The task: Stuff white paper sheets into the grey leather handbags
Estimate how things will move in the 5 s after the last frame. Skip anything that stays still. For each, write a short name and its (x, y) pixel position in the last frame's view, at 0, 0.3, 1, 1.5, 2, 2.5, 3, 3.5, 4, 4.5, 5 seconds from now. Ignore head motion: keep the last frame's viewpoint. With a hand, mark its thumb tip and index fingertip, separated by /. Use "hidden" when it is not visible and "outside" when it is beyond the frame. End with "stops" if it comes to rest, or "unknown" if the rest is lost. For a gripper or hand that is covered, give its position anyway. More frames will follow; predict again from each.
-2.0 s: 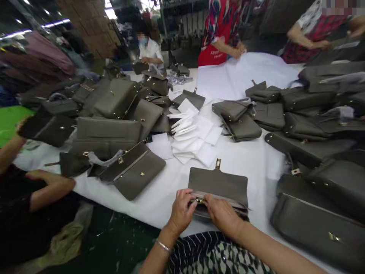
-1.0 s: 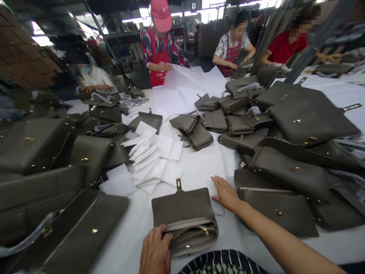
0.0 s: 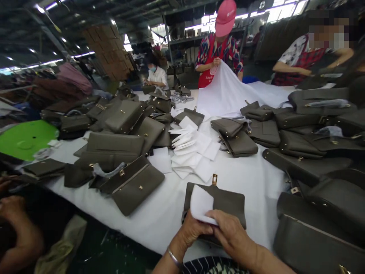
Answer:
grey leather handbag: (220, 209) (220, 209) (220, 209) (210, 214) (211, 215) (213, 223) (216, 224) (216, 222) (217, 221) (215, 219) (216, 223)
white paper sheet: (202, 204) (201, 214) (203, 215) (216, 204) (217, 203) (217, 212) hidden hidden hidden hidden hidden
left hand: (211, 231)/(208, 204) (209, 222)/(207, 206) (205, 215)/(207, 201) (202, 234)/(204, 233) (206, 237)/(206, 235) (214, 254)/(206, 242) (200, 244)/(204, 237) (198, 237)/(201, 237) (195, 239)/(198, 233) (186, 227)/(188, 216) (195, 225)/(201, 219)
right hand: (216, 227)/(206, 217) (207, 221)/(208, 217) (206, 226)/(208, 209) (216, 210)/(214, 202) (217, 207)/(216, 199) (225, 223)/(220, 204) (211, 238)/(208, 229) (211, 245)/(200, 221) (213, 233)/(211, 232) (205, 225)/(200, 226) (210, 229)/(203, 222)

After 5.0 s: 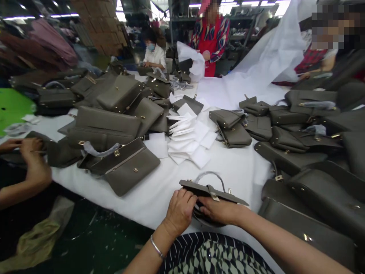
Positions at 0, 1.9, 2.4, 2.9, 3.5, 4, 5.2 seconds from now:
grey leather handbag: (210, 202) (209, 199) (213, 190) (212, 187) (213, 190) stops
white paper sheet: hidden hidden hidden hidden (235, 205) (234, 205) (208, 197)
left hand: (192, 203)/(197, 198) (213, 211)/(213, 210) (219, 214)/(217, 211) (216, 203)/(215, 201) (222, 203)/(219, 207) (228, 208)/(225, 208) (233, 214)/(236, 210)
right hand: (205, 206)/(199, 201) (232, 209)/(228, 214) (228, 209)/(225, 211) (224, 204)/(220, 196) (238, 215)/(233, 213) (238, 215)/(233, 214) (234, 212)/(231, 211)

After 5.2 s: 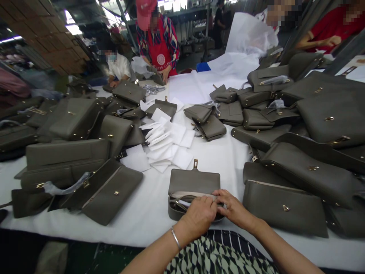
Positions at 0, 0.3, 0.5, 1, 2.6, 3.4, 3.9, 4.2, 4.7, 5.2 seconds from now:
grey leather handbag: (194, 193) (195, 193) (196, 193) (195, 194) (192, 185) (257, 106) stops
left hand: (214, 211)/(216, 206) (215, 212)/(214, 211) (214, 213)/(215, 204) (207, 209)/(205, 212) unknown
right hand: (216, 207)/(213, 207) (217, 209)/(214, 209) (218, 209)/(214, 207) (219, 212)/(217, 210) (212, 204)/(214, 186) unknown

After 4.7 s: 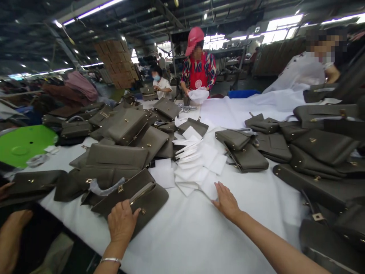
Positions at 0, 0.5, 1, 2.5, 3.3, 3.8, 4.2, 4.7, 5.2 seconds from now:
grey leather handbag: (136, 202) (136, 199) (137, 206) (235, 248) (227, 241) (230, 247) (242, 246) (254, 242) (254, 242)
white paper sheet: (210, 186) (214, 183) (251, 269) outside outside outside outside (249, 250) outside
left hand: (136, 206)/(128, 202) (135, 210)/(131, 206) (146, 221)/(146, 220) (206, 260)/(210, 246) (206, 266)/(213, 261) (214, 267)/(213, 266) (212, 248)/(219, 250) unknown
right hand: (215, 200)/(216, 185) (229, 192)/(223, 185) (268, 265)/(250, 256) (273, 249)/(272, 265) (221, 262)/(223, 264) (270, 255)/(274, 257) (270, 237)/(274, 253) (249, 210)/(252, 220) outside

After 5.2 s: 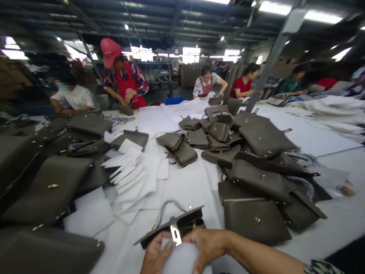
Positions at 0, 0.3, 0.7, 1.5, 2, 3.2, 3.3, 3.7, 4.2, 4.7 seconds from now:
grey leather handbag: (170, 232) (170, 232) (170, 232) (170, 239) (173, 244) (168, 250) (166, 250) (155, 256) (157, 247) (158, 252)
white paper sheet: (182, 259) outside outside (181, 229) (173, 244) (171, 251) (170, 251) (166, 254) (161, 259) (160, 262)
left hand: (173, 239)/(172, 239) (169, 240)/(169, 239) (165, 247)/(167, 226) (178, 263)/(175, 253) (175, 270)/(177, 264) (169, 273)/(171, 269) (170, 272)/(169, 269) outside outside/(160, 273) outside
right hand: outside/(188, 260) outside/(183, 270) outside/(160, 240) (188, 231)/(189, 222) (183, 241)/(178, 241) (181, 264)/(180, 260) (176, 263)/(179, 255) (164, 256)/(159, 260) (162, 253)/(165, 248) (164, 260)/(163, 252)

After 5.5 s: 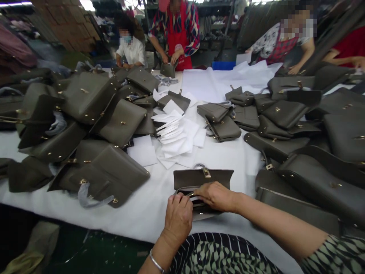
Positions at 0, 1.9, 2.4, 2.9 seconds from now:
grey leather handbag: (204, 193) hidden hidden (206, 201)

